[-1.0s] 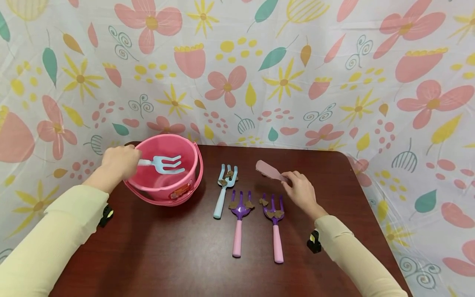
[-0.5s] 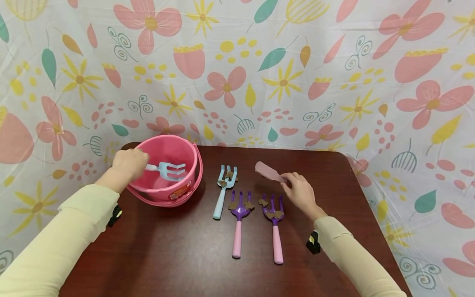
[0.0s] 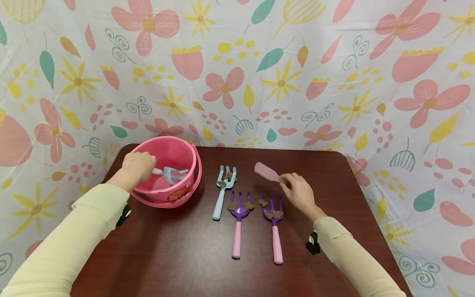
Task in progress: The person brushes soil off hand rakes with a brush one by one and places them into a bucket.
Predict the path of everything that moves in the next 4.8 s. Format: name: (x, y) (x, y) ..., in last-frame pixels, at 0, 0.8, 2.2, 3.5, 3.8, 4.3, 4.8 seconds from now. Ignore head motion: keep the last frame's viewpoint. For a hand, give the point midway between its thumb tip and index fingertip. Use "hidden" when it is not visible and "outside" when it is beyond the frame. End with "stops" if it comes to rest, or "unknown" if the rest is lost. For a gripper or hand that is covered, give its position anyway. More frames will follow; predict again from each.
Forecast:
light blue hand rake: (163, 172) (153, 180) stops
left hand: (156, 167) (158, 177) (186, 162) (230, 186) (230, 192) (231, 196) (229, 201)

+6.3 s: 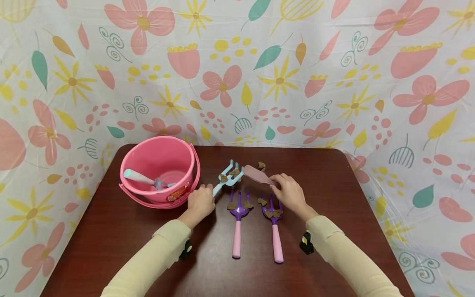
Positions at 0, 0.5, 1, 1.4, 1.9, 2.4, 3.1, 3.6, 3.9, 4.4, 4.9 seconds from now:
light blue hand rake: (222, 183) (228, 183) (234, 183) (234, 183) (231, 181) (230, 180) (233, 180) (234, 179) (232, 179) (223, 174) (223, 174)
pink brush: (261, 177) (250, 175) (242, 177) (246, 178) (247, 177) (250, 177) (246, 170) (245, 172) (248, 173) (255, 177) (256, 174)
left hand: (219, 197) (225, 196) (230, 196) (229, 197) (226, 195) (224, 194) (227, 193) (227, 191) (226, 191) (218, 189) (219, 190)
right hand: (278, 183) (266, 181) (259, 182) (262, 182) (264, 181) (268, 181) (263, 176) (261, 177) (264, 179) (272, 182) (273, 178)

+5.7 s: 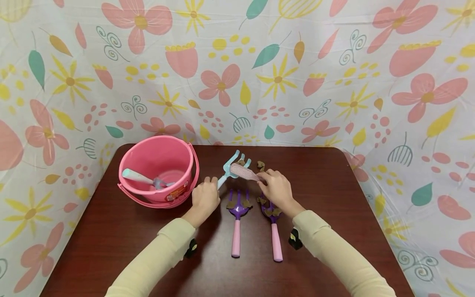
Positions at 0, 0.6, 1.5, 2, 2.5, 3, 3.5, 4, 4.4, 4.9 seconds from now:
pink brush: (249, 174) (258, 175) (243, 170) (248, 169) (249, 171) (257, 173) (258, 173) (251, 168) (253, 172) (254, 175)
right hand: (265, 179) (275, 180) (260, 175) (264, 174) (266, 176) (273, 179) (275, 179) (268, 175) (268, 178) (269, 182)

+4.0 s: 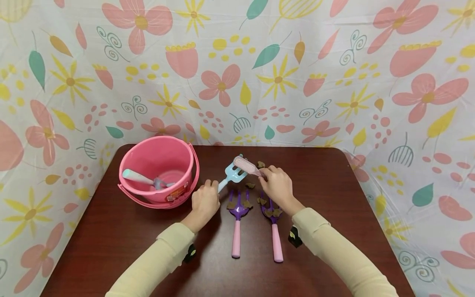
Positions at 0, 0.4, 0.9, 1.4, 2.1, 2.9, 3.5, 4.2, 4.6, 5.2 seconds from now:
pink brush: (252, 168) (253, 172) (254, 176) (256, 177) (257, 175) (254, 175) (250, 179) (253, 173) (244, 180) (251, 168)
right hand: (268, 175) (268, 178) (270, 182) (273, 185) (273, 182) (268, 184) (265, 184) (269, 181) (260, 186) (266, 175)

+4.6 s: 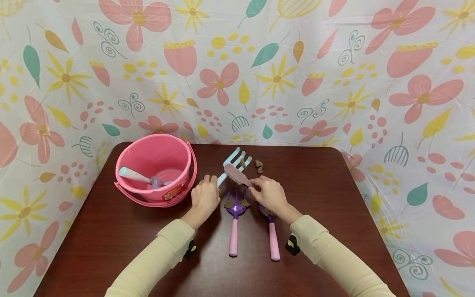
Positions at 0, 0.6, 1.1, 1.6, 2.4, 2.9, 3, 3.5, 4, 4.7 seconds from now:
pink brush: (242, 179) (249, 167) (250, 171) (252, 174) (257, 181) (254, 171) (252, 169) (251, 171) (258, 173) (257, 172)
right hand: (257, 185) (264, 174) (265, 178) (268, 181) (273, 187) (271, 178) (269, 176) (267, 177) (274, 179) (274, 178)

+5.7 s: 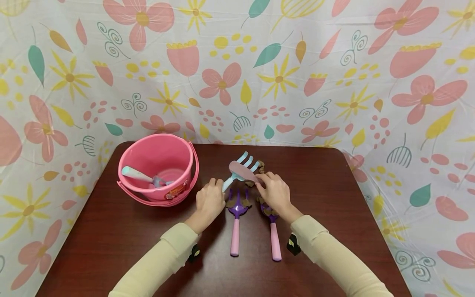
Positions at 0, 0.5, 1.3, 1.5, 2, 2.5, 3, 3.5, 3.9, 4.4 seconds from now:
pink brush: (247, 174) (255, 168) (266, 159) (267, 158) (263, 158) (255, 163) (247, 169) (246, 170) (249, 166) (253, 161)
left hand: (229, 191) (229, 192) (232, 189) (235, 189) (238, 190) (241, 188) (243, 190) (241, 191) (241, 193) (242, 196)
right hand: (264, 180) (271, 175) (281, 165) (282, 165) (279, 166) (271, 170) (263, 174) (262, 174) (265, 172) (269, 168)

